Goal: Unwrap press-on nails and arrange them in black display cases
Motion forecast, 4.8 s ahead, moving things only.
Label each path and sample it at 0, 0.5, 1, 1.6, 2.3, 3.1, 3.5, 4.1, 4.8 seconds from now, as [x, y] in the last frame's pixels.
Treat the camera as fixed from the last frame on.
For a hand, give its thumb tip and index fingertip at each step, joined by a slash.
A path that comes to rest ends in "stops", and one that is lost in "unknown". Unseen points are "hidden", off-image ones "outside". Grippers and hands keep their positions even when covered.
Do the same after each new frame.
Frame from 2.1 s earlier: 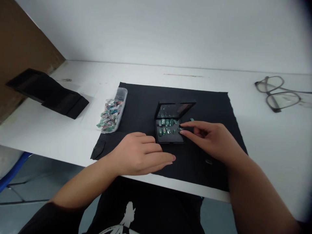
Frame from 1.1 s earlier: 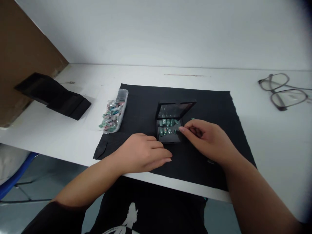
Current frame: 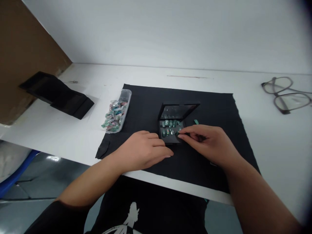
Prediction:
black display case with green nails: [172, 127] [172, 127] [172, 127] [171, 129] [172, 130] [178, 155] [173, 157] [172, 145] [166, 140]
left hand: [170, 156]/[172, 153] [172, 158]/[172, 153] [170, 154]/[170, 150] [165, 148]/[169, 147] [165, 146]/[171, 134] [165, 150]/[172, 145] [161, 160]/[166, 150] [157, 154]/[167, 144] [158, 141]/[163, 137]
right hand: [180, 135]/[179, 134] [184, 127]/[185, 128] [198, 109]/[202, 90] [187, 137]/[183, 131] [183, 143]/[180, 141] [231, 152]/[202, 146] [210, 139]/[191, 136] [201, 143]/[186, 139] [195, 142]/[186, 137]

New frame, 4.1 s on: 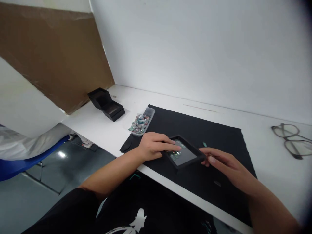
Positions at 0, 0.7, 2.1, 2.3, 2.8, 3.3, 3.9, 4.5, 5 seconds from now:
black display case with green nails: [183, 152] [178, 150] [189, 157] [188, 160] [189, 160] [185, 148] [99, 131] [91, 126] [88, 121]
left hand: [171, 152]/[179, 150] [172, 148]/[176, 146] [175, 158]/[181, 154] [176, 158]/[182, 155] [173, 154]/[182, 156] [166, 146]/[180, 150] [88, 134]/[94, 134] [79, 128]/[89, 124] [88, 127]/[93, 122]
right hand: [205, 155]/[195, 153] [201, 155]/[194, 152] [200, 155]/[197, 139] [200, 155]/[198, 137] [197, 156]/[192, 144] [196, 156]/[193, 149] [197, 157]/[194, 148] stops

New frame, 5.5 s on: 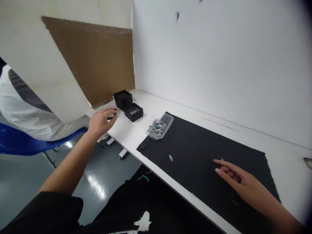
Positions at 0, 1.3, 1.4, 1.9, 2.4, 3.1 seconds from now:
left hand: [117, 116]/[118, 113] [162, 125]/[164, 127] [162, 123]/[165, 125] [162, 126]/[167, 125] [167, 122]/[167, 123] [167, 116]/[167, 115]

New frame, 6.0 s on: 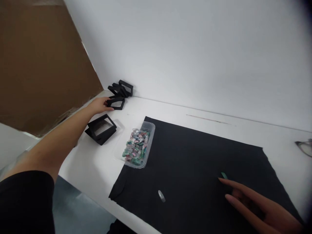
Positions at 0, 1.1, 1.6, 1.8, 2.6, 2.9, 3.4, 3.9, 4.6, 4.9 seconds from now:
empty black display case: [101, 132] [105, 127] [103, 126] [99, 120] [214, 208] [207, 190] [216, 205] [203, 189] [221, 211] [208, 189]
empty black display case: [102, 126] [112, 123] [125, 119] stops
left hand: [114, 110]/[112, 101] [112, 135]/[103, 114] [109, 136]/[98, 112] [106, 127]/[93, 108] unknown

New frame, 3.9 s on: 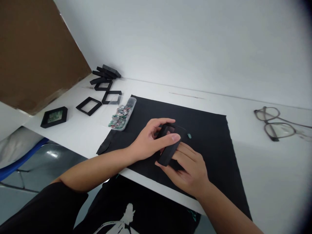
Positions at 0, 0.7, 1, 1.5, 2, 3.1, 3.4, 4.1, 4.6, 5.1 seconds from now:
empty black display case: [170, 144] [178, 154] [173, 143] [176, 151] [174, 153] [180, 147] [178, 148] [174, 149] [170, 143] [171, 138]
left hand: [177, 137]/[174, 122] [176, 188]/[192, 129] [179, 165]/[176, 121] [176, 166]/[187, 124] [173, 172]/[196, 130] [172, 175]/[174, 113] [166, 165]/[163, 107] [164, 140]/[149, 107] [164, 129]/[156, 126] [168, 132]/[159, 133]
right hand: [159, 161]/[160, 160] [201, 146]/[191, 156] [186, 160]/[178, 156] [182, 157]/[179, 154] [179, 155]/[180, 156] [218, 159]/[209, 161] [231, 166]/[219, 167] [209, 183]/[204, 180] [200, 185]/[192, 177] [180, 152]/[180, 147]

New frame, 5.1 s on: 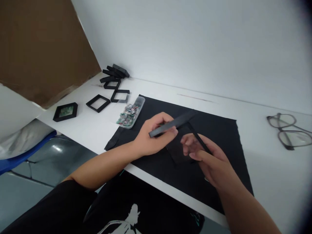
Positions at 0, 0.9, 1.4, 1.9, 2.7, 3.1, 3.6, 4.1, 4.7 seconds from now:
empty black display case: [181, 138] [178, 136] [176, 136] [173, 137] [170, 133] stops
clear press-on nail: hidden hidden hidden [141, 140] [162, 153] [169, 158] [166, 155] [165, 158] hidden
left hand: [179, 132]/[169, 132] [160, 151]/[164, 136] [139, 146]/[147, 146] [143, 149]/[134, 139] unknown
right hand: [190, 152]/[189, 147] [184, 135]/[185, 148] [179, 137]/[181, 147] [177, 140]/[182, 146] [171, 159]/[174, 167] [169, 160]/[168, 153] [168, 156]/[168, 163] [167, 154]/[167, 161] [165, 153]/[166, 154]

